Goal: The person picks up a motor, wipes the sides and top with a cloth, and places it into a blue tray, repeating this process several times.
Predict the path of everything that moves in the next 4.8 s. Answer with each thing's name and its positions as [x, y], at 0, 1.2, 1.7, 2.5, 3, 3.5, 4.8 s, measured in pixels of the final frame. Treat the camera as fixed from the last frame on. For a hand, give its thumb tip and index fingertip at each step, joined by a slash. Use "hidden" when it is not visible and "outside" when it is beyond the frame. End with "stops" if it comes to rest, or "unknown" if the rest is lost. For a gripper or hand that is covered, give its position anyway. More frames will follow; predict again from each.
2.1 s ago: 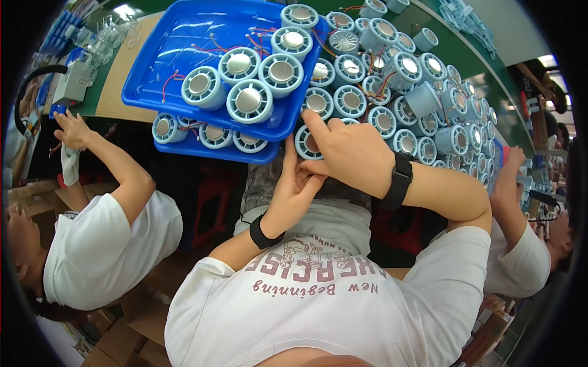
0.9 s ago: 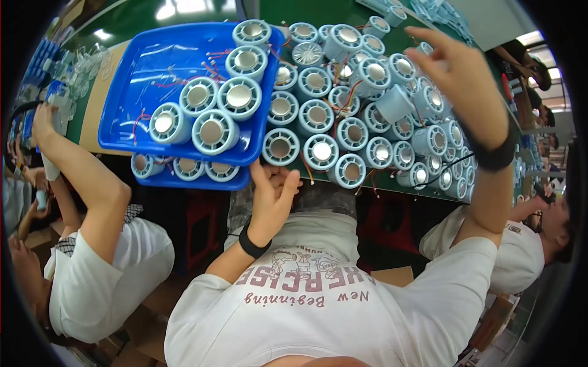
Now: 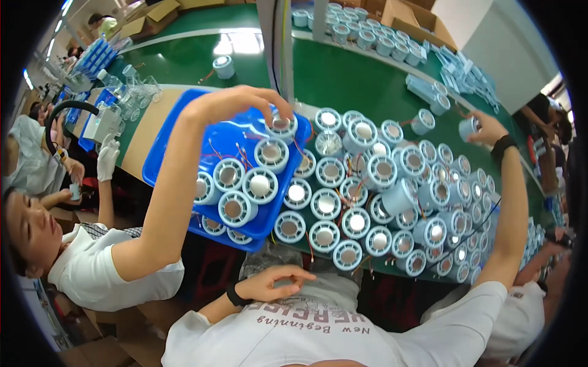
light blue cylindrical motor: [469, 129] [344, 289] [347, 292] [464, 236] [459, 250] [456, 243] [429, 229]
left hand: [297, 292]/[311, 280] [316, 295]/[344, 263] [321, 263]/[350, 292] [333, 259]/[354, 278] [337, 261]/[356, 280] [336, 260]/[355, 278] [338, 281]/[352, 284]
right hand: [471, 141]/[469, 118] [357, 324]/[357, 250] [349, 318]/[369, 271] [453, 244]/[474, 226] [451, 257]/[473, 240] [446, 254]/[469, 234] [488, 200]/[494, 185]

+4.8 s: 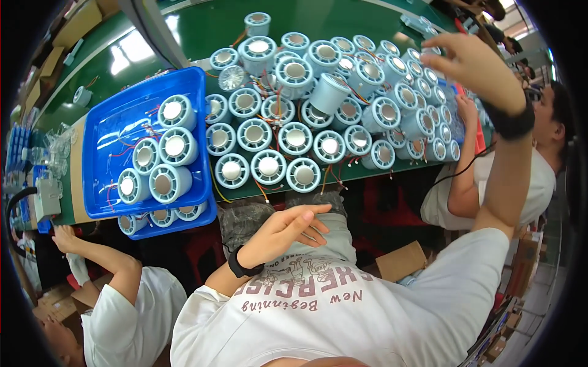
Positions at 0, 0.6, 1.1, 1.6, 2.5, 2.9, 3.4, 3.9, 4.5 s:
light blue cylindrical motor: [257, 25] [261, 20] outside [323, 222] [311, 233] [307, 226] [290, 206] [269, 115] [273, 113]
small white cloth: hidden hidden hidden hidden [355, 209] [356, 204] [336, 197] [338, 186] [341, 174]
left hand: [306, 210]/[325, 207] [293, 202]/[304, 203] [288, 204]/[301, 205] [311, 263]/[301, 208] [282, 228]/[317, 216] [301, 246]/[295, 198] [263, 208]/[305, 208] [256, 201]/[298, 198] [256, 260]/[280, 232]
right hand: [423, 58]/[423, 45] [295, 34]/[280, 11] [320, 11]/outside [389, 208]/[352, 166] [343, 237]/[303, 193] [347, 243]/[315, 189] [316, 216]/[289, 164] [272, 133]/[269, 81] [315, 174]/[310, 145]

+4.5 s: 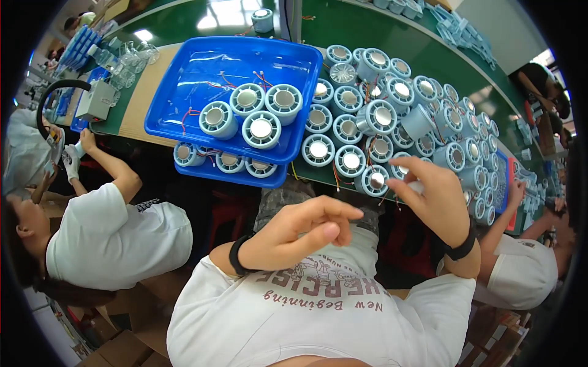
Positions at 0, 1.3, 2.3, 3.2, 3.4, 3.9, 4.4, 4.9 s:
light blue cylindrical motor: hidden [332, 31] [377, 242] [400, 223] [403, 224] [405, 227] [457, 210] [482, 154]
small white cloth: [415, 187] hidden [409, 253] hidden hidden hidden hidden hidden
left hand: [333, 226]/[356, 212] [301, 200]/[317, 190] [360, 240]/[377, 221] [388, 246]/[388, 206] [393, 234]/[394, 211] [381, 202]/[404, 241] [377, 200]/[395, 236] unknown
right hand: [396, 179]/[399, 154] [337, 43]/[345, 32] [384, 268]/[396, 214] [417, 238]/[408, 195] [435, 231]/[409, 198] [440, 247]/[415, 192] [470, 221]/[470, 194] [486, 149]/[494, 154]

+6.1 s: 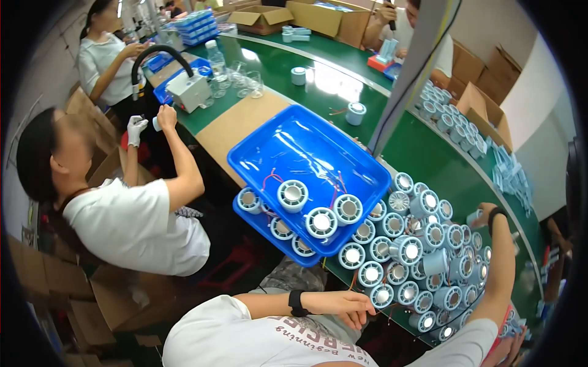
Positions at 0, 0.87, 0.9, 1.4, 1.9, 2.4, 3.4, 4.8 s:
light blue cylindrical motor: [477, 218] [399, 322] [394, 326] [385, 322] [409, 294] [415, 271] stops
light blue cylindrical motor: hidden hidden hidden hidden hidden hidden [429, 167] [368, 315]
small white cloth: hidden [427, 335] [421, 339] [405, 337] [418, 316] [428, 295] hidden [394, 336]
left hand: [368, 304]/[371, 312] [377, 310]/[390, 322] [376, 312]/[389, 323] [360, 338]/[378, 307] [359, 321]/[378, 290] [362, 318]/[378, 299] [353, 318]/[367, 311] [347, 317]/[368, 307]
right hand: [474, 226]/[480, 209] [405, 350]/[418, 307] [399, 350]/[411, 308] [387, 348]/[410, 298] [399, 311]/[424, 280] [419, 284]/[436, 264] [436, 182]/[434, 153] [367, 350]/[392, 291]

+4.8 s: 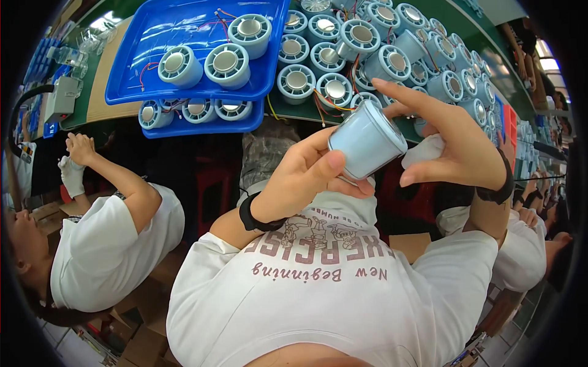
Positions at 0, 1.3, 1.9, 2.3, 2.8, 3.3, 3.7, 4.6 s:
light blue cylindrical motor: [367, 140] [400, 172] [404, 166] [457, 164] [489, 151] [472, 112] stops
small white cloth: [424, 152] [435, 162] [438, 167] [466, 193] [486, 180] [490, 137] [414, 168] hidden
left hand: [341, 157]/[360, 131] [381, 207]/[376, 161] [378, 182]/[391, 144] [353, 175]/[382, 148] [362, 173]/[382, 158] [362, 172]/[382, 158] [381, 197]/[392, 175] [356, 166]/[360, 147]
right hand: [400, 190]/[377, 91] [420, 219]/[395, 133] [409, 211]/[411, 139] [441, 191]/[460, 159] [479, 159]/[493, 159] [483, 126]/[495, 120] [422, 163]/[418, 153] outside

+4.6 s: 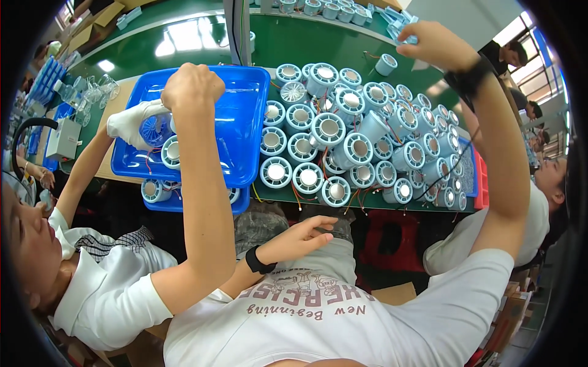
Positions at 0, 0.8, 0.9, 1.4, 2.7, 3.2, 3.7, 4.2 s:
light blue cylindrical motor: hidden [402, 72] [404, 65] [455, 136] [362, 243] [344, 225] [288, 164] [292, 154]
small white cloth: hidden hidden hidden [487, 156] [389, 245] [372, 231] [373, 218] hidden
left hand: [329, 238]/[334, 219] [297, 206]/[307, 204] [297, 207]/[306, 207] [317, 244]/[326, 241] [348, 260]/[355, 227] [337, 260]/[325, 210] [299, 184]/[271, 156] [295, 185]/[259, 154]
right hand: [402, 48]/[402, 37] [407, 80]/[397, 64] [410, 75]/[400, 57] [461, 168]/[460, 114] [361, 273]/[362, 211] [340, 255]/[348, 201] [354, 209]/[363, 174] [435, 56]/[436, 47]

